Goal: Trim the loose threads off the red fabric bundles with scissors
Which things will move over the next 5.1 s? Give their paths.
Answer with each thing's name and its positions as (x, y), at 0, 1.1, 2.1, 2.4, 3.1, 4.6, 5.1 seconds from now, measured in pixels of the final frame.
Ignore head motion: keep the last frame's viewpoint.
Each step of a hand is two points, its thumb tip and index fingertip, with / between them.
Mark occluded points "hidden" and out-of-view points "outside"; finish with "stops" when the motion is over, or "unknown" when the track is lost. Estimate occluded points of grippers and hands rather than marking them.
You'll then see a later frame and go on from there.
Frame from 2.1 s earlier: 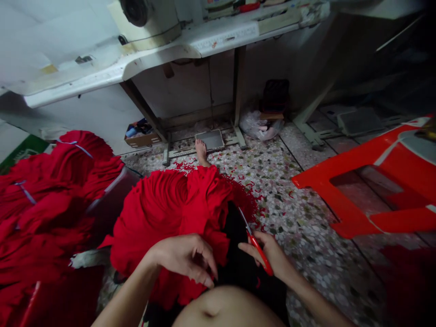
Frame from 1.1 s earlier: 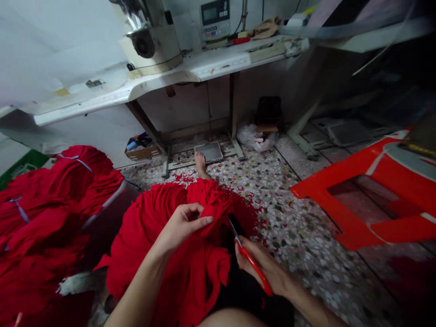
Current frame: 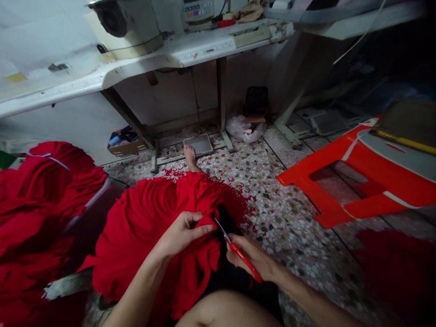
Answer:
red-handled scissors: (236, 249) (242, 231) (235, 227) (236, 245) (232, 246) (234, 251) (243, 221)
stack of red fabric pieces: (168, 238) (166, 239) (152, 239) (166, 239) (165, 239) (169, 239) (169, 234)
left hand: (216, 228)/(213, 235) (191, 225)/(191, 231) (207, 219)/(199, 228) (206, 218)/(205, 223) (210, 222)/(208, 229) (222, 233)/(217, 241) (199, 292)/(197, 294)
right hand: (224, 253)/(233, 257) (226, 233)/(238, 239) (219, 233)/(229, 236) (224, 247)/(231, 248) (217, 253)/(232, 252) (219, 257)/(234, 257) (227, 222)/(238, 226)

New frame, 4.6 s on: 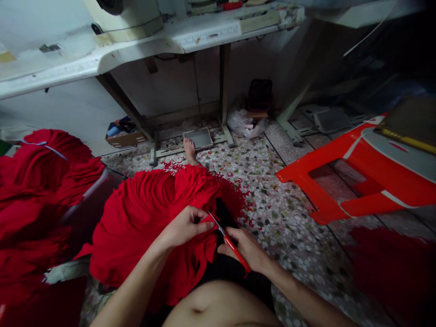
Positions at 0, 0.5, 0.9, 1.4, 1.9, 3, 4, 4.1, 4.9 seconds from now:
red-handled scissors: (230, 243) (241, 215) (227, 183) (240, 200) (239, 239) (238, 242) (221, 191) (216, 188) (231, 226)
left hand: (219, 226)/(214, 233) (194, 281)/(192, 283) (194, 232)/(188, 241) (211, 211)/(205, 214) (216, 210)/(212, 217) (224, 223)/(223, 230) (198, 243)/(194, 251) (198, 219)/(197, 224) (206, 208)/(205, 211)
right hand: (215, 248)/(229, 249) (224, 215)/(235, 219) (212, 181)/(221, 187) (220, 205)/(230, 207) (228, 242)/(234, 245) (225, 247)/(234, 247) (206, 192)/(216, 193) (205, 190)/(215, 189) (217, 229)/(226, 230)

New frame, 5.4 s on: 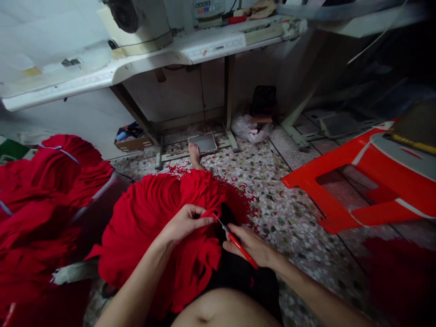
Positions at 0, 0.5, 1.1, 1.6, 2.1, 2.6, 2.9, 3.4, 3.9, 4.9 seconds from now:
red-handled scissors: (236, 242) (237, 244) (239, 241) (240, 217) (228, 202) (238, 193) (239, 196) (245, 246) (238, 242) (249, 239)
left hand: (216, 221)/(215, 223) (217, 221)/(214, 227) (220, 225)/(214, 233) (201, 264)/(200, 268) (205, 243)/(200, 251) (194, 230)/(197, 228) (216, 215)/(211, 218) (219, 214)/(216, 218) (221, 220)/(219, 225) (213, 298)/(210, 294)
right hand: (220, 245)/(231, 244) (224, 247)/(235, 249) (223, 244)/(236, 247) (226, 220)/(235, 223) (211, 205)/(222, 207) (218, 198)/(232, 200) (217, 202)/(231, 201) (235, 250)/(240, 251) (225, 250)/(238, 251) (234, 243)/(244, 248)

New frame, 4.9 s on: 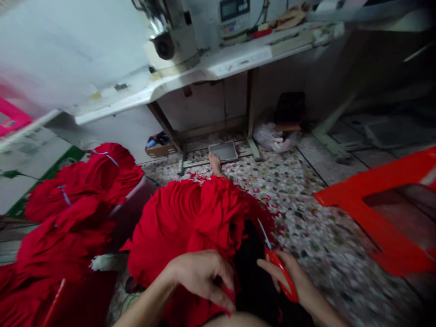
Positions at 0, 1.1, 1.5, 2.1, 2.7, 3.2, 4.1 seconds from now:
red-handled scissors: (275, 259) (253, 230) (252, 214) (259, 242) (261, 231) (260, 255) (257, 260)
left hand: (236, 318)/(232, 313) (219, 208)/(218, 209) (231, 230)/(235, 227) (230, 225)/(224, 229) (241, 240)/(231, 242) (233, 231)/(230, 234) (238, 232)/(235, 236)
right hand: (257, 260)/(268, 268) (235, 231)/(247, 234) (231, 215)/(246, 218) (240, 245)/(253, 248) (233, 236)/(246, 228) (247, 253)/(253, 261) (241, 266)/(258, 271)

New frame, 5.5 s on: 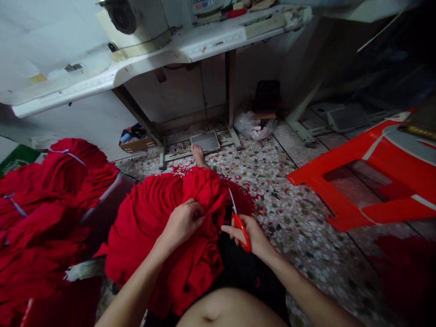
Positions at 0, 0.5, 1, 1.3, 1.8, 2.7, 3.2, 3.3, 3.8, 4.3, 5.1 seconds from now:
red-handled scissors: (238, 223) (244, 239) (244, 222) (247, 215) (245, 252) (242, 254) (249, 249) (248, 238) (208, 191) (236, 204) (235, 242)
left hand: (202, 217)/(202, 218) (215, 218)/(208, 214) (229, 244)/(222, 247) (226, 239)/(216, 247) (219, 221)/(217, 226) (227, 236)/(224, 240) (203, 280)/(195, 286) (197, 280)/(187, 289) (197, 213)/(196, 216) (210, 216)/(208, 219) (216, 218)/(217, 220)
right hand: (221, 227)/(232, 229) (232, 244)/(241, 247) (226, 239)/(234, 233) (224, 221)/(236, 216) (236, 256)/(244, 263) (230, 260)/(241, 262) (232, 256)/(246, 258) (231, 244)/(244, 246) (211, 194)/(213, 194) (213, 211)/(228, 211) (219, 242)/(227, 242)

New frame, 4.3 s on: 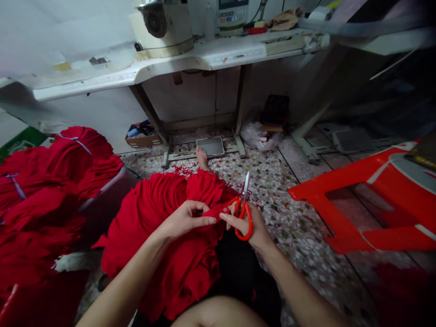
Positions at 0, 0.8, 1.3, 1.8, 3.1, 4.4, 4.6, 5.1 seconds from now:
red-handled scissors: (243, 211) (238, 249) (239, 253) (239, 252) (250, 235) (247, 246) (245, 254) (239, 252)
left hand: (217, 220)/(213, 223) (223, 222)/(222, 225) (226, 227)/(221, 232) (232, 234)/(225, 239) (195, 323)/(194, 314) (224, 215)/(224, 217) (227, 223)/(224, 225) (226, 232)/(222, 236)
right hand: (220, 215)/(233, 217) (222, 247)/(229, 248) (226, 257)/(233, 257) (224, 254)/(237, 259) (236, 233)/(241, 239) (236, 246)/(240, 251) (233, 256)/(240, 261) (224, 260)/(239, 262)

